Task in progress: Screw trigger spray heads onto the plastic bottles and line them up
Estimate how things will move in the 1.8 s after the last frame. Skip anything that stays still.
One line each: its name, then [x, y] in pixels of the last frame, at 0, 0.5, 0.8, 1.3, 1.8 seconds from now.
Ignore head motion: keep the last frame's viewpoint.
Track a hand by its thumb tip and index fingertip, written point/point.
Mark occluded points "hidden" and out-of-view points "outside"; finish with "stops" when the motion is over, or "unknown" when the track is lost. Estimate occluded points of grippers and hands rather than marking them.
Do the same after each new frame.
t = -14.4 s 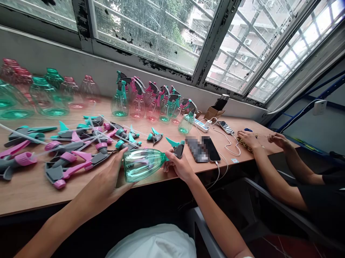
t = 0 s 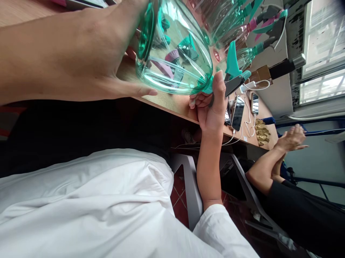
green spray bottle with teal and gray trigger head: [178, 52] [179, 53] [178, 50] [174, 64] [170, 65]
right hand: [217, 74]/[202, 91] [217, 73]/[201, 92] [218, 71]/[204, 91] [215, 67]/[202, 86] [218, 61]/[201, 82]

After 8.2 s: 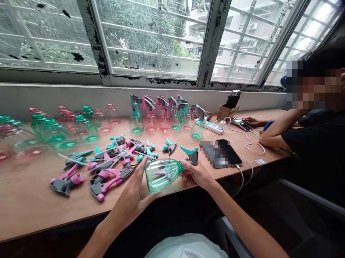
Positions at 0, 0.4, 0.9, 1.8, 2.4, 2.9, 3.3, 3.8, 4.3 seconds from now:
green spray bottle with teal and gray trigger head: [165, 173] [160, 177] [158, 182] [156, 171] [146, 159] [137, 148] [143, 153] [145, 151] [139, 150]
left hand: [156, 189]/[147, 160] [155, 193]/[134, 160] [148, 200]/[127, 162] unknown
right hand: [181, 162]/[182, 165] [181, 167]/[181, 168] [180, 172]/[180, 175] [175, 164]/[177, 172] unknown

